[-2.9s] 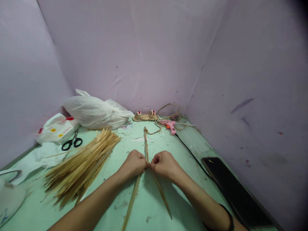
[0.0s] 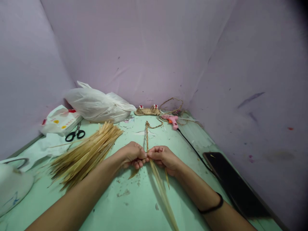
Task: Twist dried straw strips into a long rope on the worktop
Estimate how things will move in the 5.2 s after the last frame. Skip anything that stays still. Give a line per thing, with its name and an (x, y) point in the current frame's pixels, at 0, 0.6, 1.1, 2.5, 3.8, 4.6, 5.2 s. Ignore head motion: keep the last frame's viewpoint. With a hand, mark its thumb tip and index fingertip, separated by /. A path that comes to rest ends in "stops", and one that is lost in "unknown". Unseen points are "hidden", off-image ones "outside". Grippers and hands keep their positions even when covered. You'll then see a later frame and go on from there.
right hand: (147, 155)/(149, 156) (150, 159)/(150, 161) (150, 166)/(147, 169) (147, 158)/(149, 156) (146, 162)/(147, 159) (153, 161)/(156, 166) (146, 169)/(148, 173)

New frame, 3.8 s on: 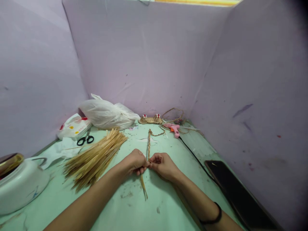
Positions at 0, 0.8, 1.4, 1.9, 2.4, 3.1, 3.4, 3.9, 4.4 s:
dried straw strip: hidden hidden hidden hidden hidden hidden hidden (105, 155) (116, 157)
left hand: (147, 166)/(147, 167) (148, 168)/(147, 168) (148, 166)/(147, 167) (147, 167)/(146, 168) (144, 168)/(146, 169) (140, 170)/(143, 169) (133, 159)/(136, 157) (117, 142)/(117, 143) (126, 147)/(126, 149)
right hand: (148, 166)/(150, 164) (155, 166)/(158, 170) (148, 172)/(150, 177) (146, 162)/(145, 168) (147, 166)/(151, 170) stops

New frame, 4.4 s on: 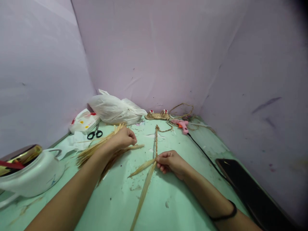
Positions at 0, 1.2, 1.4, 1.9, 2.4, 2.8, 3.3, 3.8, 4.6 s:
dried straw strip: (124, 151) (130, 166) (130, 173) (126, 176) (147, 197) (178, 185) (181, 188) hidden hidden
left hand: (134, 142)/(133, 144) (143, 158)/(146, 160) (147, 161)/(149, 162) (151, 161)/(151, 163) (156, 165)/(153, 165) (157, 164)/(154, 158) (158, 163)/(159, 167) (155, 162)/(154, 162) (156, 163)/(157, 166)

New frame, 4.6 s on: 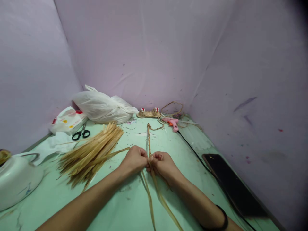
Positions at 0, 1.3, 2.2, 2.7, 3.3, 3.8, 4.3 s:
right hand: (149, 160)/(149, 163) (152, 168)/(150, 171) (151, 164)/(152, 167) (150, 161)/(150, 163) (149, 163)/(150, 166) (155, 167)/(154, 174) (148, 163)/(149, 171)

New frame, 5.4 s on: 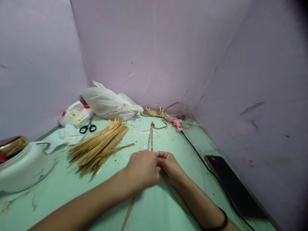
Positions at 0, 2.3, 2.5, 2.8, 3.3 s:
dried straw strip: (114, 151) hidden (118, 161) (151, 140) (176, 190)
left hand: (156, 161)/(151, 165) (154, 167)/(155, 162) unknown

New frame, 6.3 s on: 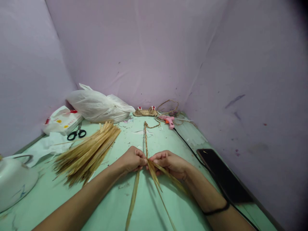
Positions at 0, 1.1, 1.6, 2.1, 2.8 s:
left hand: (147, 163)/(147, 167) (146, 164)/(146, 168) (142, 166)/(141, 169) unknown

